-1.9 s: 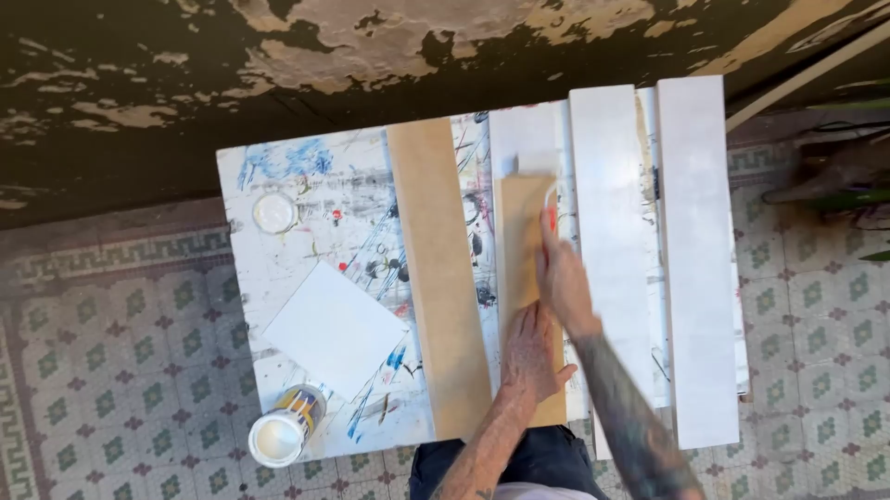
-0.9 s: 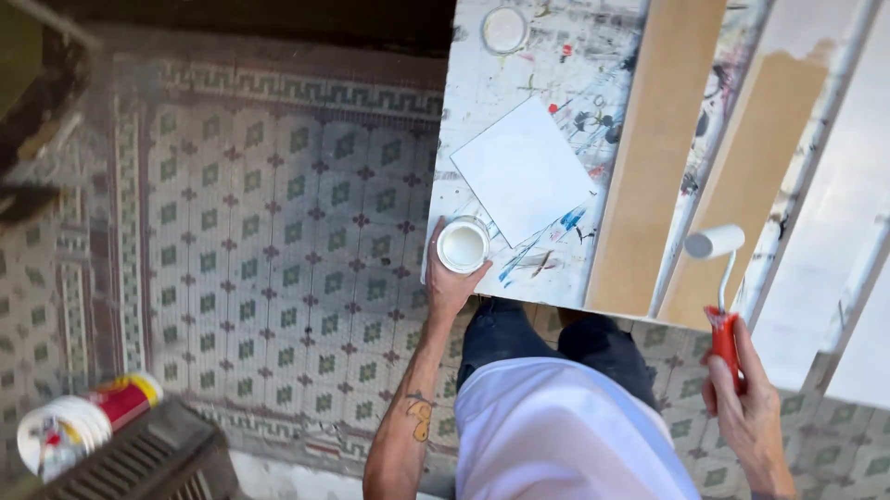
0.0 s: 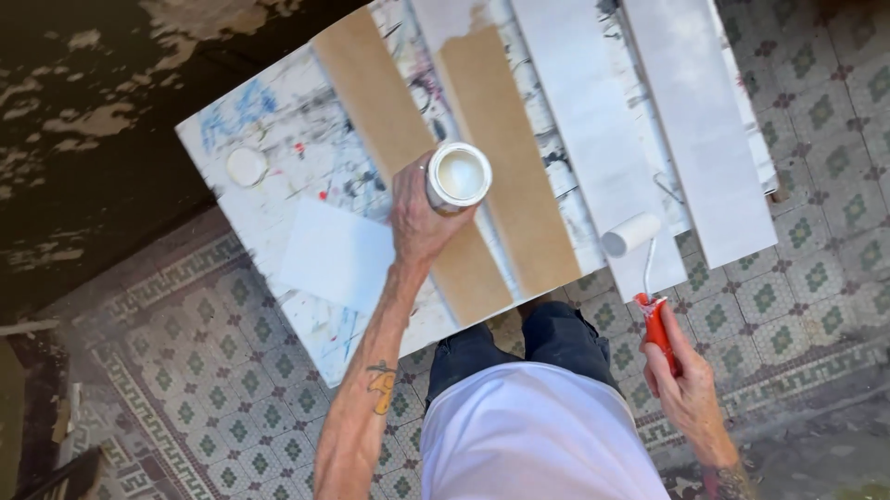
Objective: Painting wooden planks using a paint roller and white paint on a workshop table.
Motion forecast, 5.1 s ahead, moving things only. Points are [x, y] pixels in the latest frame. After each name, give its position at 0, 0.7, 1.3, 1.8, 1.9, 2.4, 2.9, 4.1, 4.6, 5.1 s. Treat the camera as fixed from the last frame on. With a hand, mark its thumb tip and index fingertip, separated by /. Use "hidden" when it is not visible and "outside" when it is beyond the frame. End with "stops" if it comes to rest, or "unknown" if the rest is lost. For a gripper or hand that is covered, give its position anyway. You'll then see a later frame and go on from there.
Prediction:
small paint roller with red handle: [648, 286] [655, 257] [653, 248] [662, 245] [663, 245] [658, 251] [628, 221] [563, 198] [566, 176] [577, 224]
open can of white paint: [458, 176] [481, 150] [478, 137] [473, 100] [474, 99] [478, 130] [492, 174] [489, 178] [495, 183] [491, 185]
left hand: [480, 198]/[434, 155] [471, 182]/[455, 123] [464, 173]/[453, 112] [469, 144]/[447, 73] [468, 145]/[449, 71] [461, 166]/[453, 102] [483, 207]/[464, 148] [487, 208]/[471, 151] [491, 212]/[472, 156] [499, 211]/[468, 158]
right hand: [652, 350]/[664, 304] [664, 322]/[672, 283] [667, 308]/[672, 270] [672, 310]/[680, 267] [673, 311]/[680, 267] [673, 310]/[676, 273] [656, 266]/[645, 236] [612, 232]/[591, 208] [617, 210]/[594, 183] [623, 257]/[599, 230]

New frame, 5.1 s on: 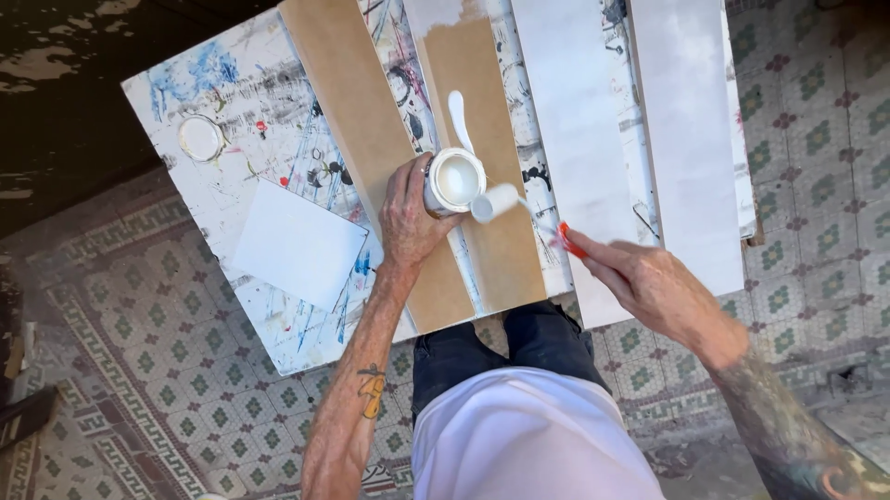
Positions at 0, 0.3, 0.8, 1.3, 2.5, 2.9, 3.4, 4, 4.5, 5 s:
small paint roller with red handle: [540, 226] [555, 221] [507, 221] [499, 227] [483, 159] [505, 263] [454, 56] [476, 162] [499, 263] [513, 338]
open can of white paint: [452, 183] [440, 182] [377, 296] [326, 355] [319, 349] stops
left hand: [465, 207]/[430, 152] [467, 201]/[413, 153] [418, 298]/[353, 283] [363, 350]/[302, 353] [461, 351]/[459, 339] [476, 333]/[470, 336] [448, 377]/[441, 375] [455, 384]/[447, 378] [451, 396]/[443, 389] [450, 403]/[443, 391]
right hand: [585, 263]/[562, 232] [600, 270]/[582, 238] [525, 280]/[514, 240] [504, 288]/[499, 246] [485, 220]/[483, 180] [509, 326]/[504, 281] [465, 98]/[459, 73] [479, 211]/[478, 174] [503, 319]/[498, 283] [515, 405]/[512, 361]

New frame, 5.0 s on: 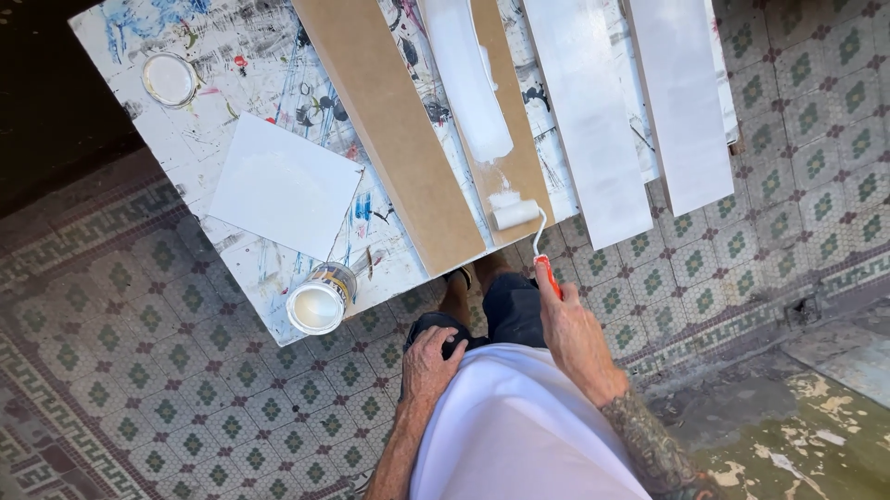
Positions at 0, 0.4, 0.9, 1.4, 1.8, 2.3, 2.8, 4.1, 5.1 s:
small paint roller with red handle: [535, 243] [513, 136] outside [505, 95] [482, 45] [456, 15] outside [490, 139] [498, 174]
left hand: [466, 342]/[457, 333] [480, 330]/[471, 317] [477, 314]/[470, 304] [485, 307]/[476, 297] [484, 310]/[476, 302] [482, 317]/[474, 307] [474, 324]/[469, 313] [439, 342]/[436, 333] [425, 364]/[425, 357]
right hand: [546, 310]/[536, 267] [522, 194]/[511, 156] [481, 15]/outside [517, 152]/[509, 109] [496, 102]/[491, 56] [470, 68]/[462, 21] [456, 31]/outside [501, 205]/[495, 155] [498, 230]/[498, 190]

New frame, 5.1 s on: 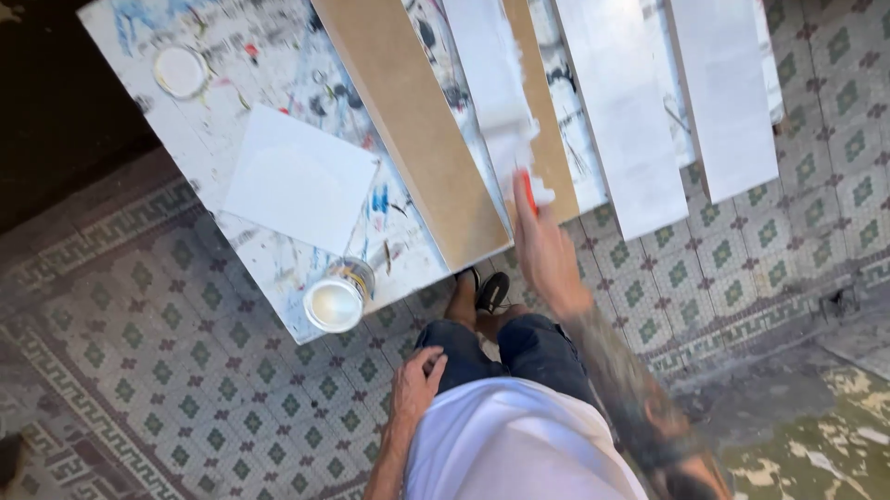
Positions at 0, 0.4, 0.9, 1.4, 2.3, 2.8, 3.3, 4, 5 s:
small paint roller with red handle: [519, 157] [535, 224] [543, 253] [552, 259] [597, 220] [612, 208] [587, 222] [635, 210] [554, 130]
left hand: [444, 359]/[443, 351] [448, 371]/[448, 363] [449, 382]/[449, 372] [452, 379]/[451, 372] [450, 378]/[448, 371] [491, 377]/[487, 369] [507, 376]/[503, 367] [503, 376]/[499, 368] [440, 371]/[439, 362]
right hand: [520, 217]/[519, 174] [537, 284]/[534, 234] [552, 321]/[543, 269] [554, 315]/[555, 272] [693, 214]/[625, 215] [709, 197]/[637, 205] [683, 200]/[606, 219] [734, 215]/[665, 217] [568, 179]/[567, 133]

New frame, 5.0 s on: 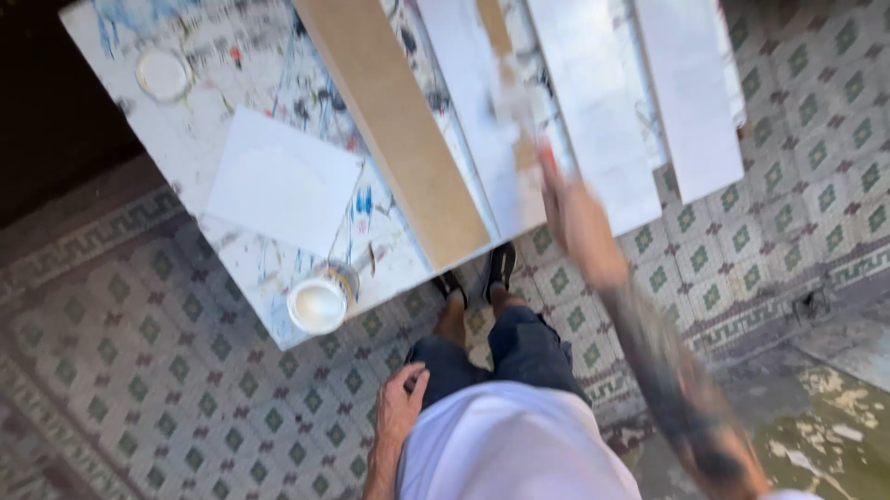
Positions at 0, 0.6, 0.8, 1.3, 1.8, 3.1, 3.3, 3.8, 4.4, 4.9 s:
small paint roller with red handle: [533, 133] [510, 38] [535, 164] outside outside outside outside outside outside outside
left hand: [425, 375]/[425, 366] [414, 367]/[414, 359] [412, 364]/[411, 360] [412, 357]/[412, 355] [423, 348]/[424, 347] [428, 354]/[429, 355] [428, 356]/[429, 357] [426, 359]/[426, 357] [428, 364]/[428, 365] [427, 369]/[427, 367]
right hand: [547, 180]/[544, 136] [522, 95]/[515, 58] [544, 221]/[543, 175] outside [506, 53]/[496, 8] outside [497, 36]/outside outside outside outside

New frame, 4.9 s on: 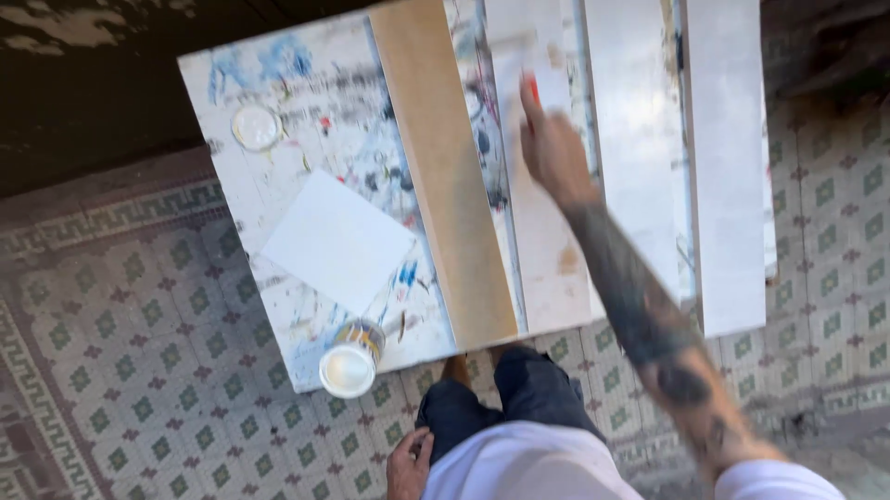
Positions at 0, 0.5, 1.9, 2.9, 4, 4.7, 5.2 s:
small paint roller with red handle: [524, 64] [537, 195] [557, 293] [575, 284] [570, 385] [580, 390] [587, 303]
left hand: [429, 435]/[429, 431] [414, 438]/[414, 433] [403, 453]/[402, 447] [412, 453]/[411, 445] [405, 451]/[405, 444] stops
right hand: [529, 123]/[525, 76] [536, 248]/[543, 205] [553, 346]/[562, 303] [572, 332]/[581, 293] [561, 445]/[571, 409] [572, 449]/[579, 413] [586, 352]/[593, 313]

